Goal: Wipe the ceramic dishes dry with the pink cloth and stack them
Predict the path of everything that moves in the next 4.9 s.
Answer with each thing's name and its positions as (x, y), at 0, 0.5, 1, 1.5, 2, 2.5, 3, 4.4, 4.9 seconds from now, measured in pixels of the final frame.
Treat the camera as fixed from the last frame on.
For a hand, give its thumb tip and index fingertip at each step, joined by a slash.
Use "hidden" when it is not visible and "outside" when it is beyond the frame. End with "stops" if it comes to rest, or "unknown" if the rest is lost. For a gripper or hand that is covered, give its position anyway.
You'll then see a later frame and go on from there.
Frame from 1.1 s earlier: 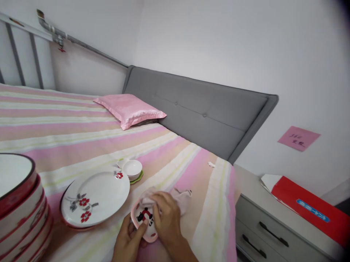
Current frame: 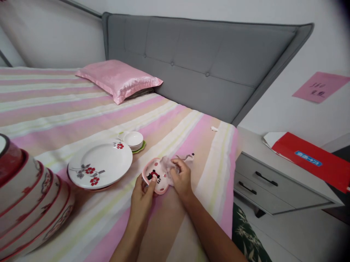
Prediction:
pink cloth: (174, 164) (176, 165) (178, 166) (181, 164) (184, 158) (185, 163) (182, 165) (181, 165) (178, 165)
right hand: (171, 169)/(166, 164) (160, 174)/(158, 161) (161, 181)/(155, 181) (162, 182)/(159, 191) (179, 166)/(171, 156) (163, 178)/(154, 170) (160, 181)/(155, 183) (160, 173)/(153, 169) (159, 180)/(147, 179)

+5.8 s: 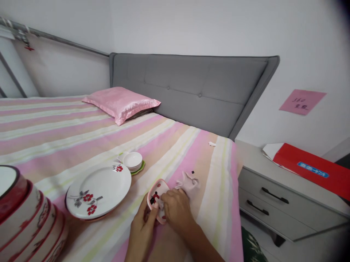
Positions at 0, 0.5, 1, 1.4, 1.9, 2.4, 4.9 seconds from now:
small pink square dish with cartoon print: (158, 199) (161, 201) (164, 210) (167, 217) (173, 209) (177, 206) (154, 211)
pink cloth: (186, 186) (187, 183) (166, 196) (165, 197) (177, 190) (180, 185) (182, 188)
right hand: (166, 201)/(164, 206) (192, 184)/(187, 179) (158, 220)/(148, 209) (173, 202)/(166, 200) (184, 191)/(176, 194) (188, 181)/(182, 186) (163, 202)/(151, 200)

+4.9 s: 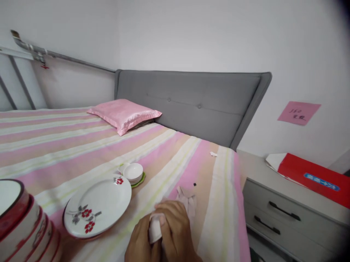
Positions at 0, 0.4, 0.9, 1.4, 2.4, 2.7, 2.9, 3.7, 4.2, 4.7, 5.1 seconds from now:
small pink square dish with cartoon print: (156, 228) (166, 220) (168, 225) (157, 230) (175, 215) (174, 217) (175, 219) (167, 220) (160, 227) (166, 221) (165, 220)
pink cloth: (185, 202) (178, 206) (181, 210) (185, 207) (181, 226) (182, 225) (182, 224) (184, 208) (185, 205) (182, 202) (181, 202)
left hand: (155, 232)/(156, 215) (156, 232)/(159, 214) (159, 235)/(160, 214) (162, 232)/(165, 227) (167, 230)/(164, 223) (169, 229)/(161, 227) (173, 236)/(164, 214) (170, 231)/(166, 214) (161, 231)/(165, 224) (168, 231)/(165, 214) (167, 229)/(161, 212)
right hand: (165, 218)/(153, 215) (179, 197)/(174, 209) (191, 203)/(179, 200) (164, 224)/(152, 219) (187, 194)/(179, 195) (185, 195)/(179, 196) (185, 195)/(181, 196) (196, 197)/(183, 189) (164, 216)/(153, 207) (174, 200)/(166, 196) (175, 201)/(167, 194)

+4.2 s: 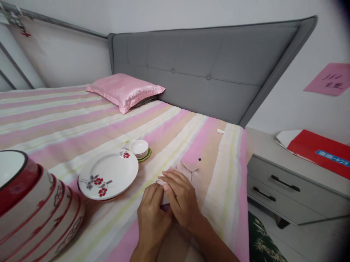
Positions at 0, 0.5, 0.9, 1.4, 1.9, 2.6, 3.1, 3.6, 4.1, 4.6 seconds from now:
small pink square dish with cartoon print: (165, 194) (170, 190) (169, 188) (156, 197) (159, 196) (168, 189) (159, 194) (167, 184) (170, 182) (158, 186)
pink cloth: (189, 176) (185, 174) (184, 174) (187, 179) (188, 178) (181, 176) (188, 178) (185, 174) (183, 176) (187, 178)
left hand: (166, 197)/(169, 192) (172, 197)/(169, 183) (171, 195)/(166, 182) (160, 195)/(160, 184) (164, 193)/(163, 183) (169, 194)/(163, 182) (164, 192)/(160, 182) (168, 194)/(154, 177) (163, 192)/(159, 178) (157, 188)/(152, 178)
right hand: (168, 185)/(157, 178) (177, 172)/(170, 169) (178, 173)/(171, 167) (163, 197)/(151, 187) (166, 188)/(156, 178) (175, 169)/(167, 169) (166, 188)/(158, 179) (176, 176)/(169, 171) (181, 172)/(175, 166) (168, 188)/(158, 181)

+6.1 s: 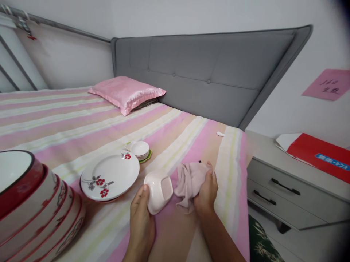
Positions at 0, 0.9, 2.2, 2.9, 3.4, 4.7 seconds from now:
small pink square dish with cartoon print: (159, 191) (162, 186) (175, 191) (171, 204) (166, 193) (154, 195)
pink cloth: (190, 182) (185, 178) (185, 176) (181, 178) (187, 177) (186, 181)
left hand: (149, 184)/(152, 178) (171, 192)/(162, 176) (182, 209)/(184, 188) (173, 196)/(176, 190) (173, 197)/(178, 191) (149, 181)/(157, 180)
right hand: (210, 171)/(209, 163) (191, 176)/(195, 160) (180, 172)/(171, 168) (180, 188)/(167, 184) (170, 187)/(164, 171) (167, 189)/(162, 180)

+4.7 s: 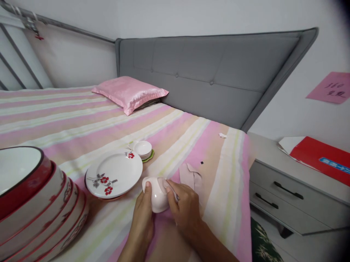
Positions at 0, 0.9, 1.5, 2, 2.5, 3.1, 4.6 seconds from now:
small pink square dish with cartoon print: (156, 194) (155, 195) (154, 193) (165, 185) (165, 186) (166, 200) hidden
left hand: (152, 179)/(159, 179) (152, 181)/(157, 179) (154, 181)/(158, 179) (171, 189)/(176, 184) (177, 197)/(179, 190) (177, 204)/(181, 209) unknown
right hand: (170, 189)/(164, 180) (166, 192)/(161, 180) (162, 198)/(157, 179) (175, 186)/(173, 168) (174, 189)/(170, 170) (171, 194)/(164, 175) (158, 210)/(147, 192)

